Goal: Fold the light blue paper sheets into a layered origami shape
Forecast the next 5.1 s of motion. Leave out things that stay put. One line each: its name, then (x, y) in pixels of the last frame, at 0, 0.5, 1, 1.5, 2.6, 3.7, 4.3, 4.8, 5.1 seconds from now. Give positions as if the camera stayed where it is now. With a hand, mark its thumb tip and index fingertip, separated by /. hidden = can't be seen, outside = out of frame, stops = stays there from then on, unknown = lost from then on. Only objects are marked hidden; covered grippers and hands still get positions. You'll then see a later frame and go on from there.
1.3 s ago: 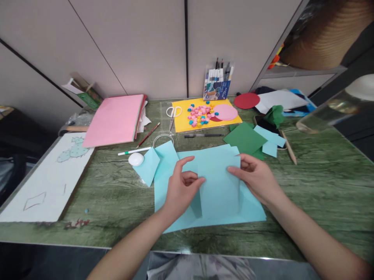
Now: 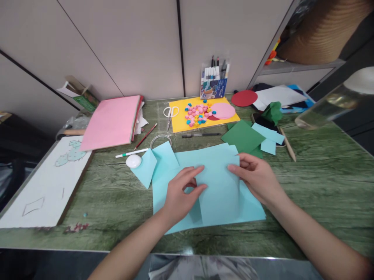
light blue folded paper sheet: (219, 190) (219, 190) (219, 190) (220, 192) (216, 202) (217, 195) stops
left hand: (205, 185)/(205, 168) (204, 187)/(206, 169) (206, 189)/(205, 168) (206, 190)/(206, 167) (205, 197)/(219, 183) (204, 191)/(210, 180) (205, 192)/(214, 182) stops
right hand: (228, 166)/(229, 163) (228, 168)/(231, 163) (228, 168)/(231, 164) (227, 168)/(228, 161) (222, 173)/(223, 178) (226, 173)/(222, 170) (227, 174)/(224, 175) stops

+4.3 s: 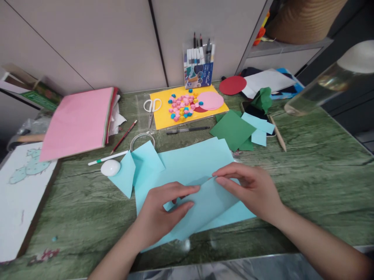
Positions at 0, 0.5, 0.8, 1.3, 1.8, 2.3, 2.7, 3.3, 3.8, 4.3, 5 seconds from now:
light blue folded paper sheet: (205, 205) (204, 205) (205, 205) (204, 205) (204, 201) (199, 186) (200, 187) (198, 186) (198, 185) (197, 185) (197, 190)
left hand: (192, 201)/(201, 188) (192, 202)/(202, 189) (192, 202)/(202, 190) (191, 201)/(202, 188) (188, 197)/(197, 183) (176, 184)/(175, 175) (176, 185)/(176, 177) (174, 183)/(175, 177) (172, 181)/(173, 175) (172, 181)/(173, 174) (176, 180)/(179, 170)
right hand: (215, 178)/(212, 179) (217, 179)/(213, 179) (218, 179)/(214, 179) (218, 179)/(213, 180) (217, 175)/(216, 175) (227, 161)/(228, 159) (228, 162)/(229, 159) (226, 161)/(226, 155) (226, 162)/(225, 158) (225, 163)/(223, 158) (216, 167)/(214, 167)

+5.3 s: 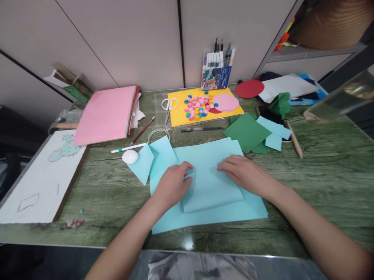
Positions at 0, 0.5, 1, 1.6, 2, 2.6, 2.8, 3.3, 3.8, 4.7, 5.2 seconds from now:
light blue folded paper sheet: (210, 189) (215, 187) (212, 193) (214, 193) (213, 194) (213, 194) (214, 196) (212, 197) (211, 197) (213, 191) (215, 219)
left hand: (188, 177)/(192, 170) (199, 191)/(206, 183) (203, 217)/(204, 183) (202, 221)/(204, 183) (194, 220)/(195, 181) (213, 245)/(200, 213) (203, 245)/(193, 217) (192, 237)/(192, 218) (192, 237)/(191, 220) (204, 194)/(214, 191) (216, 198)/(209, 201)
right hand: (226, 169)/(219, 171) (225, 167)/(220, 166) (205, 224)/(201, 207) (242, 218)/(240, 205) (243, 217)/(240, 205) (242, 218)/(240, 205) (243, 218)/(241, 206) (202, 234)/(194, 217) (244, 216)/(238, 205) (215, 172)/(209, 169) (214, 192)/(217, 198)

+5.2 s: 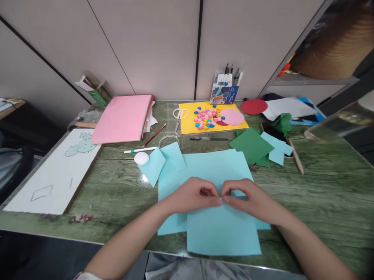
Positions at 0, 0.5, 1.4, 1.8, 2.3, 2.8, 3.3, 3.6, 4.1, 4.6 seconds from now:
light blue folded paper sheet: (222, 222) (208, 216) (214, 212) (207, 207) (212, 206) (217, 205) (225, 182) (214, 194) (215, 198) (213, 190)
left hand: (224, 202)/(217, 206) (214, 194)/(205, 196) (218, 195)/(213, 198) (211, 187)/(203, 190) (214, 189)/(212, 191) (205, 186)/(206, 192) (193, 166)/(195, 171) (212, 183)/(211, 181) (212, 187)/(209, 191) (207, 180)/(207, 184)
right hand: (222, 197)/(224, 203) (234, 193)/(239, 199) (221, 192)/(217, 197) (232, 186)/(234, 191) (219, 188)/(222, 193) (223, 186)/(228, 192) (244, 174)/(247, 179) (227, 183)/(227, 186) (223, 184)/(222, 189) (238, 170)/(237, 172)

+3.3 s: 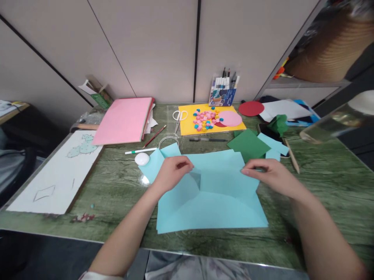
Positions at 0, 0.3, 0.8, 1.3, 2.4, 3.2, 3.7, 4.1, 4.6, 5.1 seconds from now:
light blue folded paper sheet: (223, 180) (212, 192) (214, 196) (212, 190) (224, 189) (211, 200) (213, 200) (221, 196) (219, 190) (220, 199)
left hand: (192, 166)/(194, 171) (210, 182)/(210, 180) (211, 186)/(207, 190) (205, 180)/(206, 183) (192, 173)/(194, 179) (210, 185)/(212, 186) (210, 186)/(214, 188) (205, 181)/(209, 185) (202, 169)/(204, 170) (213, 184)/(211, 187)
right hand: (241, 173)/(245, 178) (225, 182)/(225, 185) (221, 183)/(220, 188) (236, 169)/(235, 171) (233, 177)/(234, 180) (220, 186)/(220, 189) (220, 185)/(218, 189) (229, 180)/(230, 184) (234, 174)/(234, 178) (220, 183)/(218, 185)

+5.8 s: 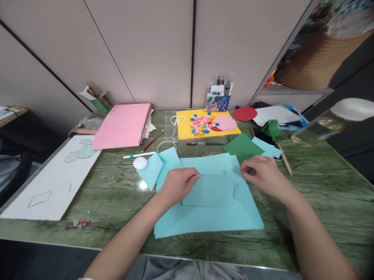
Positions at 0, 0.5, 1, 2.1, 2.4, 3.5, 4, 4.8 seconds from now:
light blue folded paper sheet: (209, 191) (209, 200) (214, 198) (215, 203) (208, 199) (213, 182) (212, 220) (214, 217)
left hand: (199, 176)/(199, 179) (203, 184)/(206, 181) (197, 183)/(201, 185) (208, 189)/(208, 188) (205, 183)/(204, 184) (199, 174)/(197, 175) (215, 206)/(222, 173) (206, 188)/(202, 191)
right hand: (241, 172)/(241, 176) (219, 186)/(221, 189) (224, 181)/(225, 184) (213, 186)/(211, 188) (224, 184)/(225, 188) (230, 166)/(233, 167) (217, 183)/(215, 187) (217, 182)/(212, 181)

